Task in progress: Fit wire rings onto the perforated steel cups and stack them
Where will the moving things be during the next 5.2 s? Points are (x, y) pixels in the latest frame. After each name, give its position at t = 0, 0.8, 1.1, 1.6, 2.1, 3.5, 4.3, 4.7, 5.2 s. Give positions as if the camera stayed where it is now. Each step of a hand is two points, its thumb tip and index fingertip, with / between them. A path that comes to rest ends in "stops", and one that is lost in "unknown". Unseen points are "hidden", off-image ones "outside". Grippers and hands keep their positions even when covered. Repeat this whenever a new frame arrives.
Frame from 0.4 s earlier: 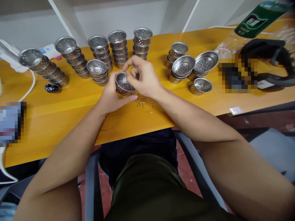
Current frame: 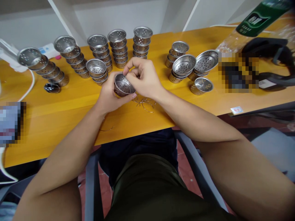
perforated steel cup: (124, 84) (119, 81) (118, 81) (117, 78) (117, 78) (243, 46) (210, 81) (209, 83) (208, 84)
left hand: (135, 103)/(125, 73) (130, 100)/(122, 75) (129, 99)/(121, 73) (128, 93)/(117, 68) (128, 90)/(116, 68) (126, 90)/(118, 69) (99, 71)/(80, 54) (103, 75)/(83, 59) (108, 76)/(85, 58)
right hand: (119, 75)/(125, 75) (125, 87)/(129, 81) (124, 86)/(129, 81) (123, 82)/(125, 72) (125, 84)/(118, 70) (215, 79)/(236, 49) (201, 88)/(209, 75) (200, 90)/(209, 77) (208, 84)/(210, 78)

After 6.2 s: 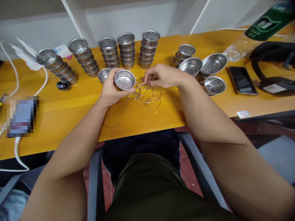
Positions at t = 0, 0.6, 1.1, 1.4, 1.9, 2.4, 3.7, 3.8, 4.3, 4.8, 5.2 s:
perforated steel cup: (124, 80) (125, 76) (127, 81) (127, 81) (128, 81) (128, 83) (122, 78) (123, 78) (129, 81) (233, 72) (222, 79)
thin wire ring: (143, 83) (135, 67) (135, 73) (135, 74) (135, 74) (132, 77) (132, 80) (132, 80) hidden hidden hidden
left hand: (134, 95)/(123, 72) (133, 92)/(121, 67) (136, 96)/(126, 71) (136, 96)/(127, 72) (139, 96)/(127, 71) (138, 94)/(129, 74) (135, 88)/(123, 70) (134, 89)/(122, 70) (136, 99)/(123, 65) (130, 83)/(120, 64) (129, 84)/(121, 66)
right hand: (148, 87)/(146, 84) (131, 68)/(132, 69) (131, 77)/(129, 76) (132, 76)/(129, 76) (130, 77)/(129, 74) (127, 75)/(130, 78) (129, 85)/(130, 81) (130, 90)/(128, 85) (126, 95)/(122, 69) (214, 79)/(230, 65) (205, 88)/(221, 73)

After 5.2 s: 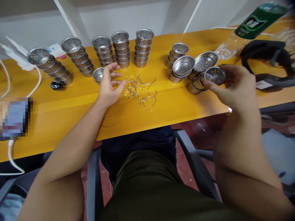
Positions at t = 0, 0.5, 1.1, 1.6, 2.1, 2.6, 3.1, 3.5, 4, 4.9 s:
perforated steel cup: (213, 77) (211, 77) (205, 71) stops
perforated steel cup: (180, 49) (180, 49) (180, 49) (180, 49) (180, 49) (171, 47) (127, 75) (148, 58) (138, 71) (122, 81)
short stack of steel cups: (172, 60) (172, 60) (172, 60) (172, 60) (172, 60) (164, 56) (120, 83) (61, 55) (86, 81) (86, 81)
left hand: (125, 83)/(116, 65) (126, 82)/(119, 67) (126, 83)/(120, 68) (125, 84)/(118, 69) (125, 83)/(119, 69) (125, 83)/(120, 69) (134, 97)/(123, 66) (87, 60)/(58, 49) (90, 85)/(80, 70) (132, 94)/(123, 71)
right hand: (198, 85)/(213, 71) (199, 85)/(212, 72) (206, 74)/(218, 58) (205, 60)/(206, 54) (183, 49)/(189, 40) (170, 46)/(171, 39) (127, 72)/(127, 73) (141, 50)/(144, 56) (135, 67)/(138, 65) (125, 66)/(128, 73)

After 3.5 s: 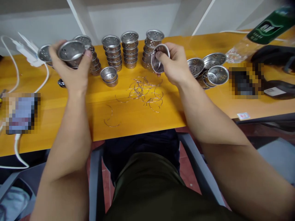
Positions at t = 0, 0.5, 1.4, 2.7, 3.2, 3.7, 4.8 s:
perforated steel cup: (160, 59) (147, 71) (130, 81) (127, 79) (128, 80) stops
short stack of steel cups: (72, 53) (93, 79) stops
left hand: (96, 59)/(69, 47) (97, 84)/(88, 68) (139, 94)/(131, 71) (136, 90)/(126, 69) (137, 93)/(128, 71) (135, 95)/(129, 71) (138, 96)/(130, 69)
right hand: (151, 51)/(153, 57) (143, 68)/(146, 66) (134, 67)/(136, 74) (137, 72)/(139, 69) (132, 71)/(137, 74) (132, 75)/(132, 74) (132, 74)/(130, 70)

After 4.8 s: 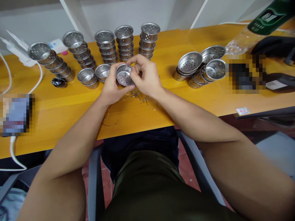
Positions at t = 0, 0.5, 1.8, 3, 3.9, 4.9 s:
perforated steel cup: (124, 76) (121, 74) (126, 78) (122, 77) (120, 74) (178, 53)
thin wire ring: (130, 68) (131, 65) (130, 70) (128, 78) hidden hidden
left hand: (134, 94)/(125, 66) (134, 91)/(121, 65) (137, 97)/(125, 68) (132, 88)/(123, 70) (132, 88)/(118, 65) (116, 79)/(101, 61)
right hand: (127, 71)/(125, 67) (124, 69)/(126, 65) (129, 73)/(127, 71) (125, 85)/(129, 81) (128, 87)/(119, 73) (168, 53)/(184, 52)

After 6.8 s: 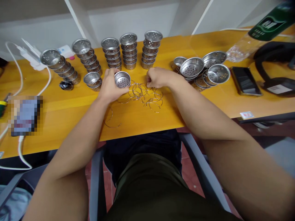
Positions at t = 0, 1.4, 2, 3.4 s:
perforated steel cup: (122, 80) (122, 79) (121, 79) (124, 75)
thin wire ring: (149, 86) (148, 79) (146, 75) (149, 71)
left hand: (124, 91)/(120, 74) (127, 88)/(118, 74) (126, 87)/(117, 73) (134, 85)/(123, 62)
right hand: (150, 85)/(148, 84) (146, 73)/(142, 72) (141, 71)/(140, 71) (144, 63)/(143, 65)

